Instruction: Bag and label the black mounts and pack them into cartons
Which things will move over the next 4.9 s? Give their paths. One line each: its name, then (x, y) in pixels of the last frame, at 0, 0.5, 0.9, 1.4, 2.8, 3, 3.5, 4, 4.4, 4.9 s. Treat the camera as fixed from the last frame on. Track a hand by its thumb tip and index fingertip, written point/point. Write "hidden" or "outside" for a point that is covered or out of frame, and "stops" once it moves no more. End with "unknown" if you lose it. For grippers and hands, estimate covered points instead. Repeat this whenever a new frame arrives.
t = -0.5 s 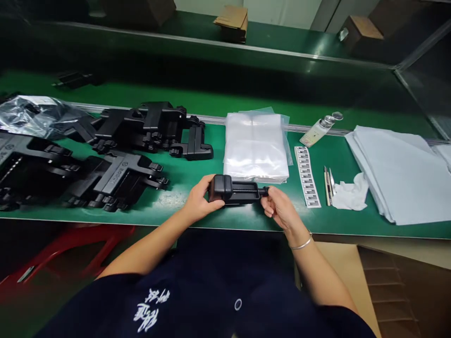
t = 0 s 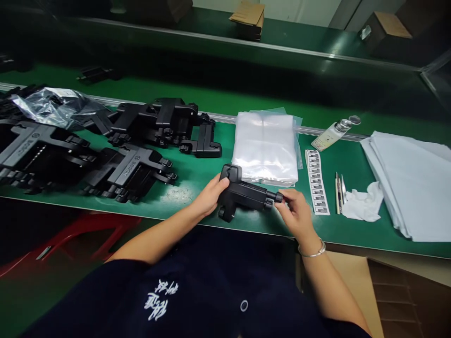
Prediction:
black plastic mount: (244, 194) (259, 201) (259, 199) (244, 204) (256, 197) (255, 195) (254, 193) (265, 198) (274, 202) (269, 202)
left hand: (229, 179)/(234, 176) (240, 209)/(247, 188) (239, 208)/(245, 186) (232, 194)/(233, 177) (238, 187)/(242, 175) (233, 181)/(241, 173) (229, 174)/(236, 169) unknown
right hand: (276, 201)/(277, 194) (269, 211)/(277, 194) (270, 212)/(279, 193) (281, 217)/(278, 205) (284, 197)/(279, 209) (280, 200)/(277, 199) (280, 202)/(272, 200) (252, 229)/(250, 208) (290, 194)/(273, 187) (288, 202)/(279, 193)

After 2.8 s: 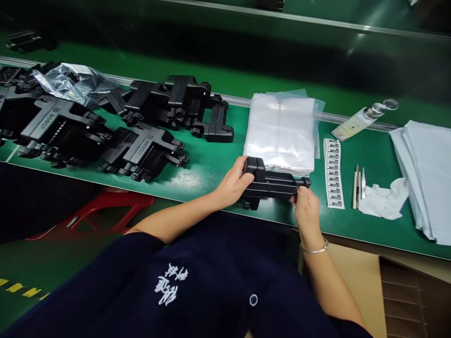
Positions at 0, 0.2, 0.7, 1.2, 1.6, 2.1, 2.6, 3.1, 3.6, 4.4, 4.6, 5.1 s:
black plastic mount: (269, 184) (269, 182) (268, 180) (279, 186) (289, 191) (283, 190) (274, 192) (273, 190) (254, 200) (243, 185) (234, 182) (240, 182)
strip of barcode labels: (333, 174) (333, 174) (333, 174) (333, 174) (333, 174) (333, 174) (333, 174) (333, 174) (333, 174) (333, 174) (333, 174) (324, 199)
left hand: (253, 171)/(256, 160) (249, 164)/(255, 158) (244, 157)/(250, 154) unknown
right hand: (300, 186)/(292, 199) (295, 189)/(291, 188) (296, 191)/(286, 189) (264, 215)/(264, 194) (306, 183)/(287, 176) (305, 192)/(294, 182) (308, 209)/(299, 188) (302, 197)/(295, 194) (277, 198)/(271, 200) (342, 197)/(343, 183) (325, 218)/(324, 207) (310, 228)/(313, 228)

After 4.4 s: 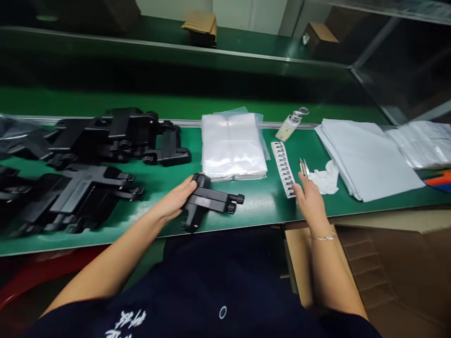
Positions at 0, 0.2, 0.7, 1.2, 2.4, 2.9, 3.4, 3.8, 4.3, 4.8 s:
strip of barcode labels: (283, 169) (283, 169) (278, 192) (279, 190) (285, 185) stops
small barcode label: hidden hidden (275, 221) (282, 217) (214, 203) (212, 203) stops
left hand: (201, 179)/(206, 177) (195, 183)/(193, 173) (265, 221)/(267, 219) (281, 217)/(281, 212) (201, 197)/(205, 184) (200, 196)/(206, 184) (201, 196)/(206, 183) (204, 212)/(213, 205) (198, 221)/(210, 211) (210, 220)/(218, 213)
right hand: (290, 186)/(289, 174) (287, 208)/(284, 199) (276, 221)/(281, 220) (286, 222)/(284, 216) (217, 196)/(219, 202) (216, 195)/(219, 202) (215, 196)/(218, 202) (215, 196)/(217, 203) (225, 206)/(218, 190) (225, 206)/(218, 191)

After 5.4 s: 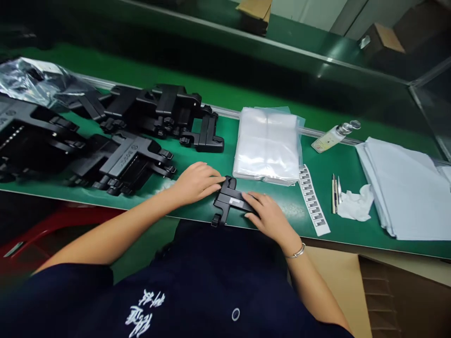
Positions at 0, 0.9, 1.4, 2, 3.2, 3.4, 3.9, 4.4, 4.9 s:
black plastic mount: (233, 200) (246, 205) (264, 201) (321, 213) (280, 224) (278, 230) (276, 225) (273, 222) (274, 226)
small barcode label: (236, 202) (250, 210) (269, 208) (330, 216) (287, 235) (283, 239) (280, 235) (276, 231) (285, 241)
clear plastic bag: hidden hidden (268, 154) (246, 199) (246, 200) (241, 202) (236, 204) (238, 206) (248, 198)
left hand: (223, 186)/(228, 183) (239, 174)/(242, 161) (257, 169)/(261, 163) (233, 223)/(242, 211) (236, 201)/(236, 201) (230, 194)/(230, 194) (221, 198)/(230, 191) (226, 209)/(232, 209) (237, 213)/(234, 216)
right hand: (246, 210)/(240, 193) (256, 219)/(259, 196) (277, 222)/(272, 209) (327, 233)/(330, 218) (294, 251)/(299, 240) (290, 254)/(309, 253) (289, 249)/(290, 240) (286, 248)/(280, 238) (295, 240)/(297, 216)

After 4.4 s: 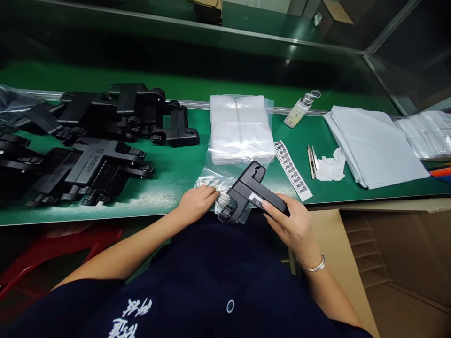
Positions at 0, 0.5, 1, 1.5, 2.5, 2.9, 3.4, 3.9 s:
black plastic mount: (252, 192) (254, 195) (271, 214) (278, 236) (265, 180) (232, 188) (219, 195) (277, 210)
small barcode label: (256, 200) (267, 208) (277, 215) (287, 221) hidden hidden hidden hidden
clear plastic bag: (223, 191) (231, 181) (238, 186) (256, 184) (253, 169) (251, 189) (234, 188) (279, 202)
left hand: (211, 195)/(218, 194) (223, 197)/(221, 201) (232, 190)/(231, 192) (240, 187)/(245, 181) (249, 189)/(258, 183) (295, 241)/(315, 235) (225, 183)/(231, 159) (270, 224)/(296, 199)
right hand: (269, 212)/(260, 204) (274, 203)/(273, 183) (284, 215)/(279, 191) (278, 225)/(275, 210) (271, 190)/(273, 179) (244, 195)/(241, 190) (287, 172)/(289, 148) (272, 224)/(283, 203)

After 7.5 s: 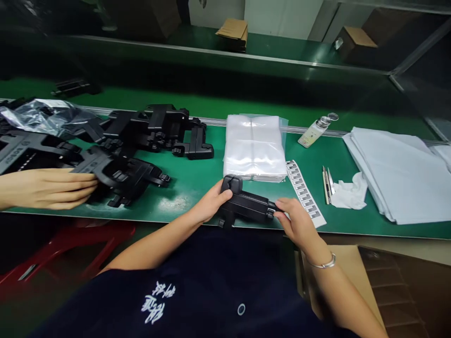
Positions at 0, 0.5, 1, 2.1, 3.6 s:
black plastic mount: (245, 204) (258, 212) (258, 212) (240, 202) (242, 194)
left hand: (234, 193)/(236, 184) (243, 223)/(249, 198) (237, 217)/(250, 201) (233, 212)/(230, 184) (219, 179)/(226, 173)
right hand: (276, 212)/(273, 206) (270, 223)/(274, 201) (272, 220)/(275, 202) (281, 206)/(273, 212) (264, 195)/(262, 193)

